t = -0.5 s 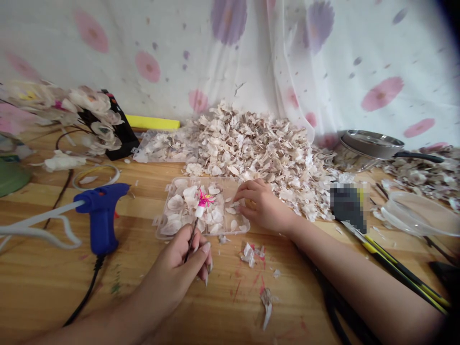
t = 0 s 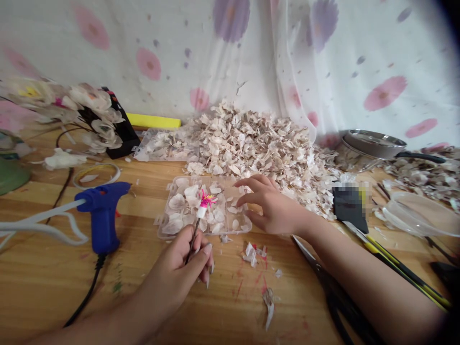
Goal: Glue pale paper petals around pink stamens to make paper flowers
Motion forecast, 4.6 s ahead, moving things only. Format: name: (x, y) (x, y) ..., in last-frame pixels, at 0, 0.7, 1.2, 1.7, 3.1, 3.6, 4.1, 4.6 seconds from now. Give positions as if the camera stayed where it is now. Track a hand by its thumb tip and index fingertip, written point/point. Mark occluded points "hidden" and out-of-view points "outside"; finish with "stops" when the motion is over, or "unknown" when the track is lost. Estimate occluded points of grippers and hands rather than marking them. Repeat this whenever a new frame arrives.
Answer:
wire flower stem with pink stamens: (201, 213) (204, 213) (203, 213) (203, 214) (211, 226) (213, 228) stops
pale paper petal: hidden hidden hidden hidden (231, 206) (220, 224) stops
left hand: (215, 243)/(198, 253) (216, 244)/(199, 254) (217, 244)/(200, 254) (217, 245)/(200, 255) (214, 244)/(204, 282) (216, 247)/(206, 283) stops
right hand: (249, 214)/(238, 213) (245, 209)/(245, 212) (248, 215)/(248, 221) (249, 211)/(250, 218) (242, 204)/(234, 205) (232, 222)/(222, 227) (231, 224)/(222, 232) (234, 218)/(223, 230)

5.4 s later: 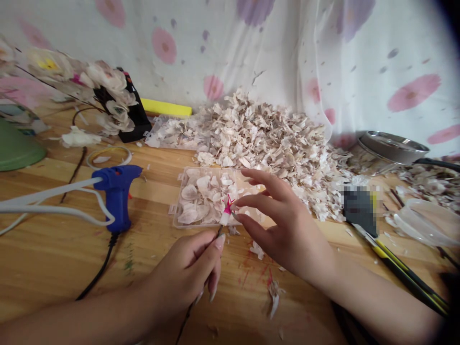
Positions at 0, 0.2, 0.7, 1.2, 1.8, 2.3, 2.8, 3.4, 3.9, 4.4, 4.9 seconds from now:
wire flower stem with pink stamens: (225, 219) (224, 219) (222, 217) (221, 217) (211, 216) (212, 218) (213, 221) (209, 213) (212, 222) (215, 229) (212, 231)
left hand: (228, 238)/(217, 274) (226, 236)/(216, 272) (225, 234)/(216, 270) (222, 234)/(216, 269) (211, 239)/(207, 275) (212, 241)/(207, 277) (212, 247)/(207, 286) (208, 234)/(208, 278) (209, 248)/(202, 283) (210, 252)/(201, 287) (213, 241)/(208, 268)
right hand: (244, 212)/(235, 209) (246, 212)/(237, 203) (248, 220)/(233, 218) (247, 230)/(230, 223) (240, 258)/(221, 214) (243, 258)/(225, 210) (241, 257)/(221, 210) (239, 260)/(218, 214) (239, 259)/(218, 213) (245, 265)/(221, 221) (255, 273)/(226, 243)

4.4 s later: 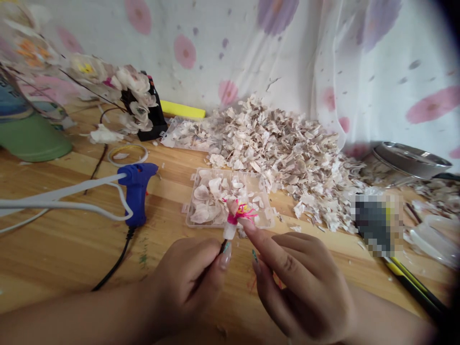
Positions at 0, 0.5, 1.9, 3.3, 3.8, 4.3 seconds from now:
wire flower stem with pink stamens: (230, 231) (228, 233) (218, 254) (229, 203) (223, 194) (222, 194)
left hand: (225, 253)/(217, 287) (229, 242)/(223, 268) (238, 243)/(236, 255) (239, 225)/(233, 246) (234, 215)/(228, 231) (234, 213)/(228, 228)
right hand: (262, 268)/(244, 223) (274, 277)/(250, 245) (298, 220)/(321, 195) (261, 264)/(254, 264) unknown

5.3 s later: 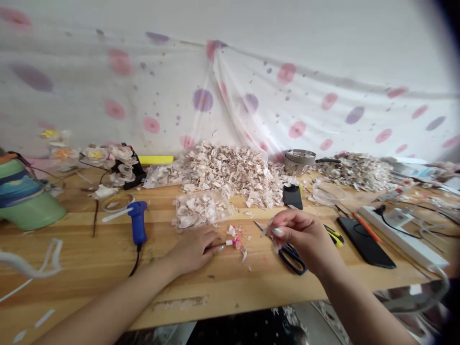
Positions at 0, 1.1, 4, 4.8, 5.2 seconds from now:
wire flower stem with pink stamens: (229, 242) (230, 256) (186, 240) (164, 275) (151, 266)
left hand: (219, 247)/(222, 242) (194, 329)/outside (182, 261)/(182, 268) (154, 288)/(155, 292) (147, 286)/(148, 293)
right hand: (271, 228)/(274, 225) (225, 330)/(216, 304) (211, 281)/(203, 292) unknown

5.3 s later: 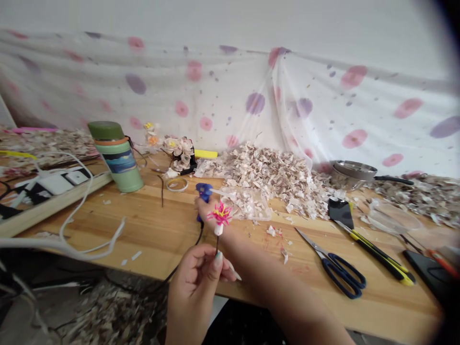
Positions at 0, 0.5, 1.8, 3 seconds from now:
wire flower stem with pink stamens: (218, 229) (227, 215) (239, 218) (238, 219)
blue hot glue gun: (203, 196) (279, 230) (270, 240) (269, 241)
left hand: (222, 253)/(217, 257) (230, 238)/(225, 247) (242, 237)/(237, 247) (242, 238)/(237, 247)
right hand: (196, 194)/(196, 199) (258, 232)/(260, 236) (251, 247)/(257, 257) (251, 247)/(255, 258)

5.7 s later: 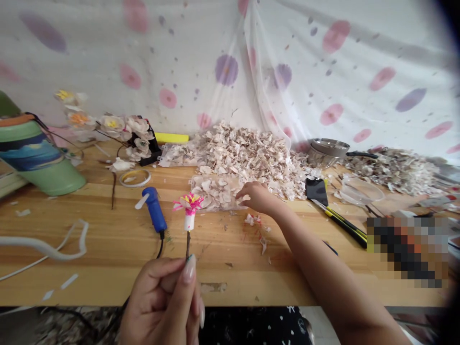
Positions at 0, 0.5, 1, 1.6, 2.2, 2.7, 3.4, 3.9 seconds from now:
wire flower stem with pink stamens: (189, 221) (201, 218) (206, 201) (213, 200) (216, 204) (216, 206) (222, 209) (223, 210)
pale paper petal: hidden hidden (232, 205) (224, 228) (222, 240) (233, 207) (229, 204) (229, 205)
left hand: (194, 255)/(187, 269) (206, 249)/(196, 262) (215, 221)/(210, 229) (219, 222)/(218, 236) (219, 231)/(219, 246) (220, 231)/(225, 243) (227, 232)/(228, 243) (228, 234)/(229, 244)
right hand: (243, 204)/(236, 200) (243, 201)/(240, 201) (232, 207)/(235, 205) (228, 237)/(222, 220) (233, 238)/(228, 250) (237, 208)/(237, 209) (238, 201)/(234, 204) (238, 200)/(234, 204)

